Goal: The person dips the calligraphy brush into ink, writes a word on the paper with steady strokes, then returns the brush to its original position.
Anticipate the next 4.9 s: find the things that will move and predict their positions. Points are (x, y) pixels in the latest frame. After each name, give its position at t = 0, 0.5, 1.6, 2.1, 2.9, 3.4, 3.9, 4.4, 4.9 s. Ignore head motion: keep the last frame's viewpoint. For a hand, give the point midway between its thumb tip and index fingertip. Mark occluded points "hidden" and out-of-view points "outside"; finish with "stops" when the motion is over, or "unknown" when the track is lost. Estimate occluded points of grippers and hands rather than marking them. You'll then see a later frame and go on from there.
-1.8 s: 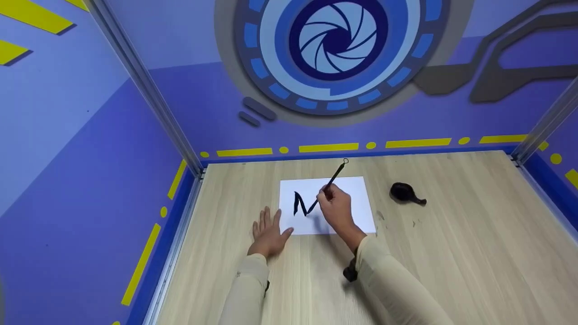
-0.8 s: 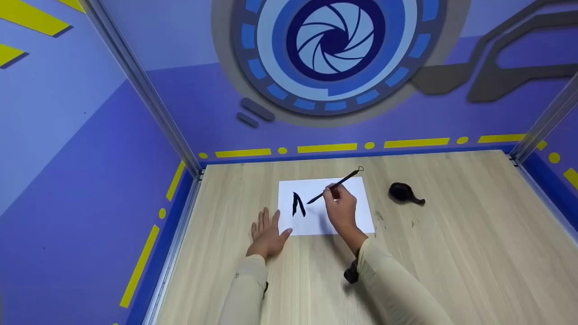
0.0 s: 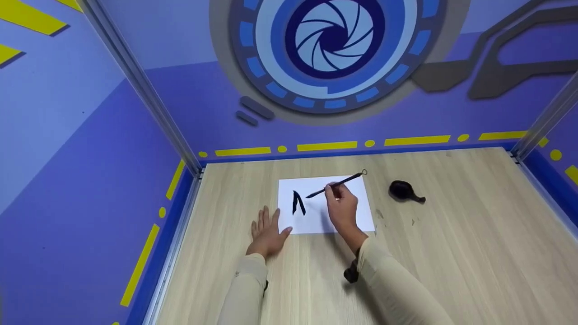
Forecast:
black calligraphy brush: (335, 185) (332, 187) (323, 191) (322, 193) (322, 193) (332, 190) (335, 190) stops
right hand: (329, 191) (326, 190) (319, 193) (318, 195) (318, 201) (327, 195) (330, 195) stops

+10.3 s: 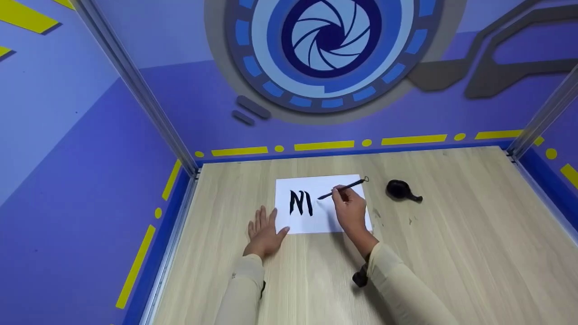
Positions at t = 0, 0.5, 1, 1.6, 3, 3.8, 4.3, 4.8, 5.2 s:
black calligraphy brush: (342, 190) (346, 190) (344, 192) (341, 194) (348, 194) (356, 194) (353, 194) (349, 192) (348, 193)
right hand: (336, 193) (340, 193) (338, 194) (336, 195) (341, 199) (352, 195) (346, 196) (342, 194) (341, 194)

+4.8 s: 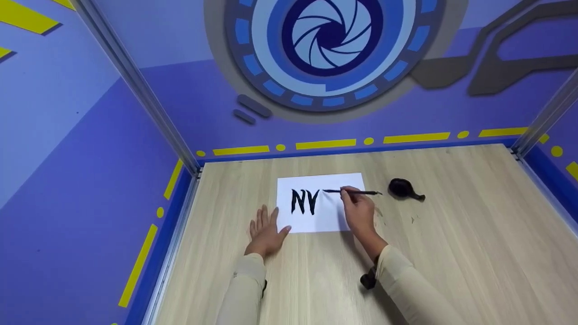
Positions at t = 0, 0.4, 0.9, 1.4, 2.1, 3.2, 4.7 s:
right hand: (344, 193) (343, 193) (343, 193) (343, 194) (341, 195) (341, 197) (342, 206)

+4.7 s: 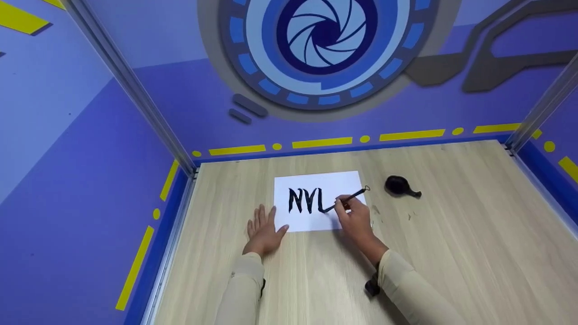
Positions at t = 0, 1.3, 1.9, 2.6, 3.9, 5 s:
black calligraphy brush: (344, 200) (353, 191) (353, 190) (351, 187) (348, 191) (359, 184)
right hand: (339, 204) (345, 194) (346, 192) (344, 189) (342, 193) (352, 190)

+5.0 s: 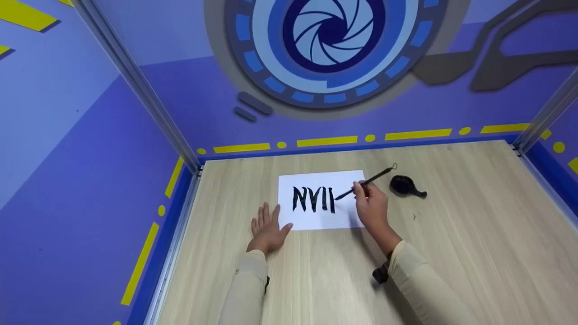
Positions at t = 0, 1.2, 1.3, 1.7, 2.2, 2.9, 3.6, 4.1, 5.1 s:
black calligraphy brush: (364, 183) (362, 189) (362, 189) (361, 189) (357, 189) (355, 190) (357, 200) (360, 194) (369, 190)
right hand: (357, 189) (359, 189) (359, 190) (355, 190) (350, 190) (350, 192) (350, 203) (352, 198) (369, 190)

